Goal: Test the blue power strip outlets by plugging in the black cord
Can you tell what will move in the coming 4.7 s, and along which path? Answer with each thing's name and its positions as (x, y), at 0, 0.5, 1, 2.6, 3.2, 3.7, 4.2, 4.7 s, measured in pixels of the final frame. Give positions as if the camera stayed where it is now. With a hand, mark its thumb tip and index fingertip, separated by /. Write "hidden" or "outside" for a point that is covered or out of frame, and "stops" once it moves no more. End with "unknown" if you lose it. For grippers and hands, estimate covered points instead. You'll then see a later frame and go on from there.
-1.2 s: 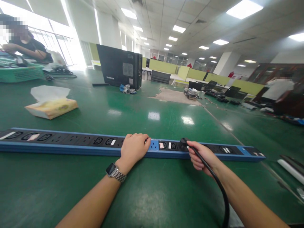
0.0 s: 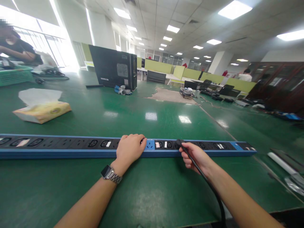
black power cord with plug: (179, 144) (193, 129) (215, 144) (234, 143) stops
right hand: (182, 143)/(181, 151) (198, 131)/(195, 139) (217, 141)/(221, 150) (230, 141)/(233, 143) (232, 141)/(233, 142) unknown

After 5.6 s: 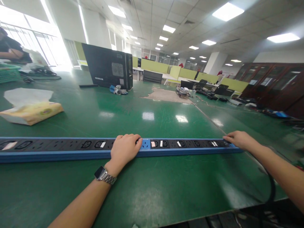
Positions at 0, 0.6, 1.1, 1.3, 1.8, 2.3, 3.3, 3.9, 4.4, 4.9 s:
black power cord with plug: (227, 141) (225, 141) (216, 138) (208, 141) (208, 139) (175, 142) (162, 134) (143, 144) (144, 143) (117, 119)
left hand: (141, 139)/(140, 140) (141, 139)/(140, 140) (141, 139)/(140, 140) (141, 139)/(140, 140) (141, 139)/(140, 141) (142, 139)/(140, 141) (136, 134)/(138, 133) (132, 132)/(135, 131) (150, 145)/(144, 159) (117, 124)/(122, 134)
right hand: (223, 137)/(225, 140) (222, 138)/(223, 140) (214, 134)/(216, 139) (204, 137)/(207, 142) (205, 133)/(209, 136) (172, 137)/(176, 139) (158, 128)/(163, 133) (142, 138)/(146, 138) (158, 132)/(160, 137) (160, 131)/(161, 136)

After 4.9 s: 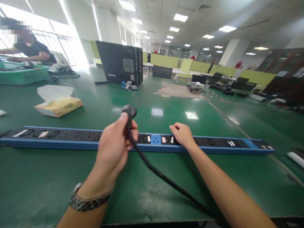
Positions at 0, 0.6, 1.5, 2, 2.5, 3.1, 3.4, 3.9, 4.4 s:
black power cord with plug: (129, 112) (123, 136) (157, 138) (157, 137) (190, 127) (186, 137) (186, 137) (186, 139) (223, 124)
left hand: (130, 117)/(135, 127) (125, 134)/(121, 147) (159, 135)/(157, 150) (148, 127)/(145, 131) (150, 131)/(146, 136) stops
right hand: (170, 126)/(172, 131) (171, 125)/(172, 131) (176, 133)/(179, 137) (156, 141)/(155, 152) (192, 125)/(192, 141) (186, 135)/(194, 148) (188, 136)/(197, 147) (185, 139)/(192, 152) (229, 124)/(223, 133)

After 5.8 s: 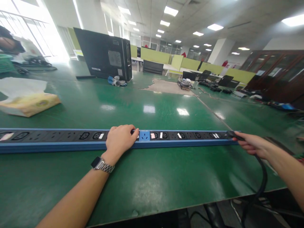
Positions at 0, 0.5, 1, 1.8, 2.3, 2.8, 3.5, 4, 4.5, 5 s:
black power cord with plug: (231, 134) (231, 133) (228, 133) (230, 135) (235, 134) (239, 133) (239, 125) (208, 133) (207, 134) (195, 130)

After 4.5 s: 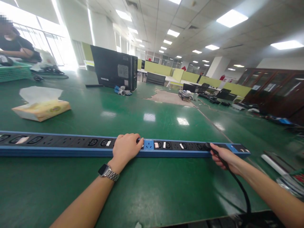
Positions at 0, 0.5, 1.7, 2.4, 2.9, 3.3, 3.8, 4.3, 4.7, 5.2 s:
black power cord with plug: (208, 146) (197, 142) (176, 145) (178, 146) (152, 109) (149, 143) (150, 141) (114, 141) (118, 142) (150, 143)
left hand: (143, 139)/(139, 142) (143, 139)/(139, 143) (143, 139)/(139, 142) (182, 159)/(181, 163) (157, 117)/(161, 128) (152, 141)/(150, 156) (151, 136)/(152, 150) (116, 139)/(109, 154) (120, 140)/(114, 155) (153, 141)/(150, 157)
right hand: (210, 145)/(213, 154) (197, 138)/(202, 150) (176, 142)/(177, 154) (189, 136)/(190, 141) (188, 139)/(188, 144) stops

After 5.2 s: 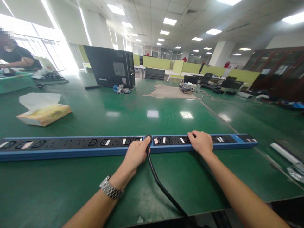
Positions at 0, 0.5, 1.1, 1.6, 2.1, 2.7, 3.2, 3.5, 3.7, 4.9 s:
black power cord with plug: (148, 139) (167, 131) (181, 140) (178, 141) (215, 132) (211, 137) (224, 126) (248, 125) (233, 137) hidden
left hand: (151, 137)/(149, 153) (168, 133)/(169, 148) (182, 141)/(182, 148) (159, 138)/(156, 138) stops
right hand: (189, 133)/(190, 137) (189, 131)/(190, 137) (176, 135)/(178, 137) (174, 136)/(177, 137) (211, 128)/(214, 131) (210, 131)/(213, 135) (225, 122)/(224, 125) (243, 118)/(246, 123) (228, 133)/(234, 137) unknown

